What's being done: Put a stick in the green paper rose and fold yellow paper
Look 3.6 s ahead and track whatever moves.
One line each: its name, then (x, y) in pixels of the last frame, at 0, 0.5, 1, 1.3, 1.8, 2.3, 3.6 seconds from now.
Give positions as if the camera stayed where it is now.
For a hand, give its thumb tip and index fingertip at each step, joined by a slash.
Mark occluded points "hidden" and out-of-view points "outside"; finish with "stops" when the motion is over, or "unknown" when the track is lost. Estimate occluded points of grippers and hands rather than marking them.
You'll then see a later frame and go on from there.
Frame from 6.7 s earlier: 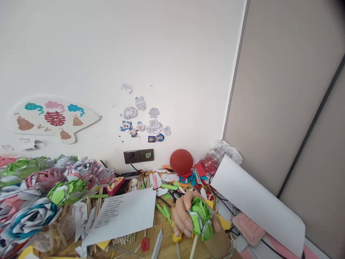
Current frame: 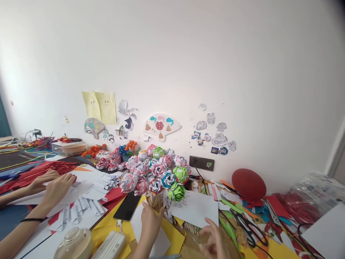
folded white paper strip: (223, 255) (223, 255) (223, 248) (217, 235) outside outside outside
folded green paper strip: hidden hidden hidden hidden (219, 255) outside outside
left hand: (160, 206)/(148, 196) outside/(213, 244) (213, 252)/(216, 255) (213, 243)/(215, 250) (219, 258)/(220, 254) outside outside

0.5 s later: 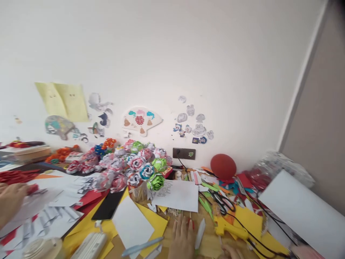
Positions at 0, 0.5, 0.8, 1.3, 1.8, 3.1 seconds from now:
folded white paper strip: (200, 234) (201, 224) (195, 215) (220, 228) (212, 237) outside
folded green paper strip: hidden hidden hidden (197, 231) (199, 242) (204, 236)
left hand: (196, 253)/(194, 224) (192, 231)/(196, 232) (192, 223)/(194, 228) (198, 233)/(199, 230) (205, 241)/(206, 246) (205, 234)/(210, 250)

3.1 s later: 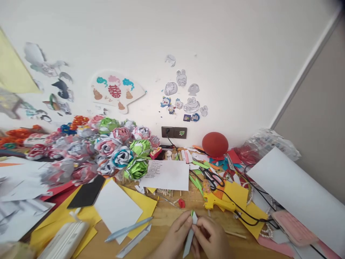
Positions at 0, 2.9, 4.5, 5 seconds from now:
folded green paper strip: (192, 215) (136, 212) stops
white sheet with handwriting: (166, 175) (154, 165) (165, 170) (164, 172)
left hand: (194, 215)/(198, 224) (160, 193)/(155, 179) (168, 201)/(170, 186) unknown
right hand: (192, 224)/(197, 237) (196, 232)/(194, 234) unknown

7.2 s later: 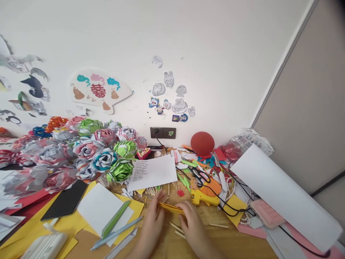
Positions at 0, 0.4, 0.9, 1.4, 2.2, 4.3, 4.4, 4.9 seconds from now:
stack of small yellow papers: (172, 209) (172, 209) (172, 210) (172, 211) (167, 198) stops
left hand: (163, 210)/(162, 192) (163, 211)/(162, 191) (163, 200)/(163, 190) (163, 200)/(164, 192) (160, 204)/(162, 193) (171, 257)/(176, 249) outside/(180, 248) (173, 255)/(176, 236)
right hand: (184, 216)/(174, 208) (183, 216)/(175, 208) (182, 214)/(173, 210) (181, 215)/(173, 213) (179, 199)/(170, 193) (189, 234)/(181, 240) (187, 233)/(179, 237) (181, 231)/(178, 226)

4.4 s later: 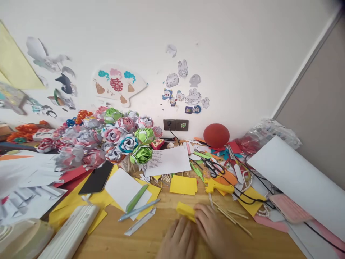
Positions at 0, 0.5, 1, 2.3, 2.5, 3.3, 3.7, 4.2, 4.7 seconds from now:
single small yellow paper: (187, 212) (190, 209) (190, 213) (193, 215) (193, 215) (193, 216) (192, 216) (202, 214) (200, 216)
left hand: (194, 240)/(195, 230) (188, 234)/(191, 218) (188, 239)/(193, 218) (193, 242)/(191, 218) (189, 234)/(190, 219) (188, 218)/(186, 212) (176, 219)/(183, 214) (194, 211)/(195, 209) (195, 218)/(195, 212)
right hand: (202, 217)/(194, 220) (196, 215)/(192, 210) (198, 214)/(193, 214) (200, 218)/(198, 215) stops

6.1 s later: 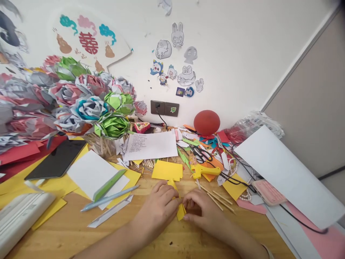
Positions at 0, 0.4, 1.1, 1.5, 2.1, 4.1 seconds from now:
left hand: (176, 202)/(182, 206) (178, 215)/(180, 206) (186, 214)/(176, 212) unknown
right hand: (182, 220)/(184, 209) (186, 217)/(183, 213) (184, 213)/(180, 207) (188, 203)/(182, 193) (183, 205)/(192, 212) (181, 207)/(192, 209)

